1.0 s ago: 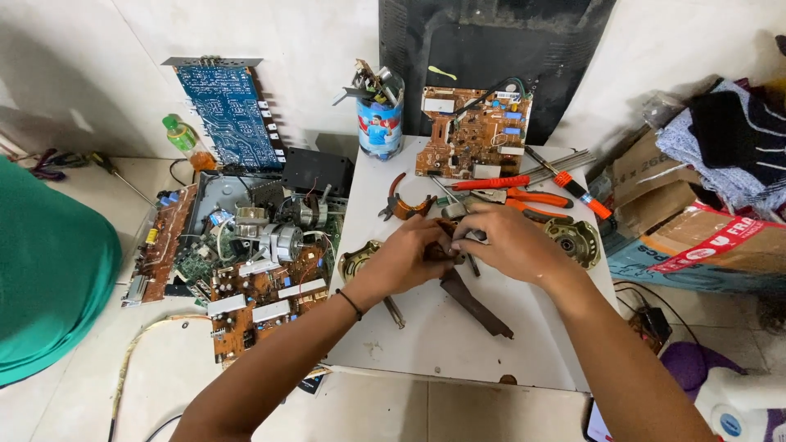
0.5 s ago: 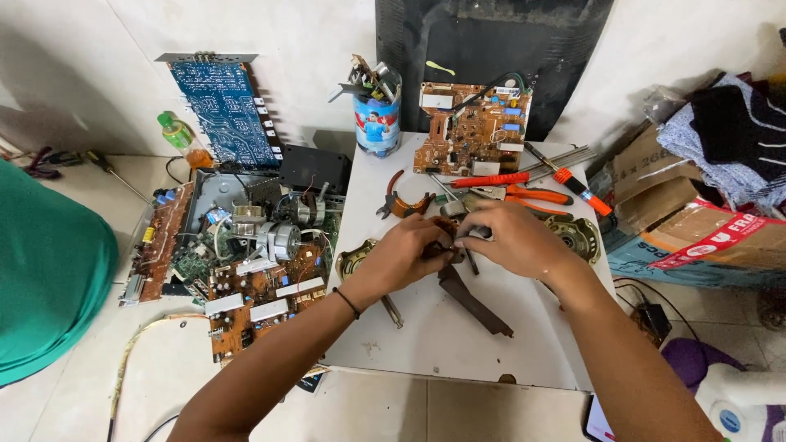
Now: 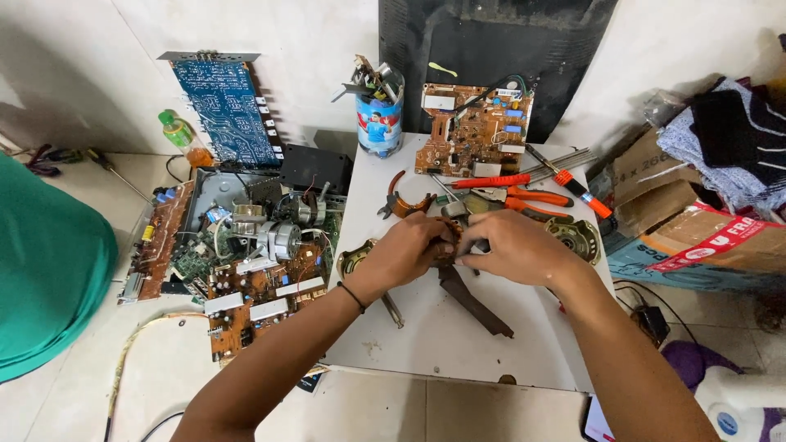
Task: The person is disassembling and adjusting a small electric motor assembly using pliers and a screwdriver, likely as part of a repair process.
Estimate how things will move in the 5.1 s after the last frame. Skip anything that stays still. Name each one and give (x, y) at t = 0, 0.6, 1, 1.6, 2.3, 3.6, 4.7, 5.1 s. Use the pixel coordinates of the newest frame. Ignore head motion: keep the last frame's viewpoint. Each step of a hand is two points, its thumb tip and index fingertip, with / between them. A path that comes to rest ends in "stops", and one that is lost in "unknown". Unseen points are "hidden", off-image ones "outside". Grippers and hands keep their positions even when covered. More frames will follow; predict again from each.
left hand: (444, 248)/(447, 241) (449, 257)/(446, 248) (456, 261)/(447, 249) (447, 250)/(447, 247) (451, 251)/(450, 245) (458, 250)/(460, 249) (455, 264)/(453, 263) (435, 301)/(438, 294)
right hand: (464, 261)/(467, 260) (463, 242)/(463, 241) (464, 240)/(463, 240) (469, 251)/(468, 250) (459, 276)/(461, 275) (583, 191)/(581, 188) (703, 124)/(701, 133) (498, 219)/(497, 184)

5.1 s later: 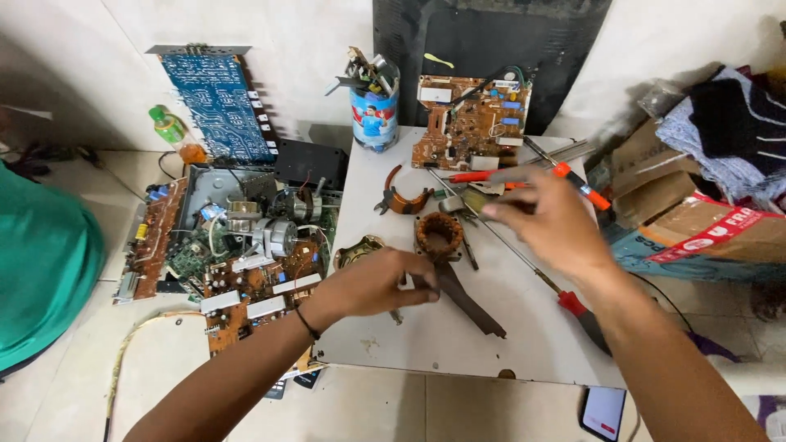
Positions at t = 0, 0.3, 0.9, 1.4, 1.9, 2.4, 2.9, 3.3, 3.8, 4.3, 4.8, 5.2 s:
left hand: (431, 298)/(435, 290) (432, 302)/(434, 294) (433, 242)/(435, 231) (436, 246)/(435, 239) (443, 243)/(437, 240) (448, 236)/(437, 231) (417, 141)/(423, 143) (455, 129)/(450, 111) (493, 224)/(488, 203) (468, 199)/(478, 185) (469, 277)/(472, 278) (476, 313)/(480, 308)
right hand: (495, 213)/(494, 177) (465, 254)/(469, 231) (449, 273)/(461, 257) (447, 267)/(465, 251) (448, 259)/(466, 247) (448, 254)/(467, 244) (451, 266)/(466, 244) (452, 266)/(467, 237) (465, 248)/(448, 247) (470, 278)/(466, 290) (516, 312)/(508, 306) (546, 237)/(545, 212)

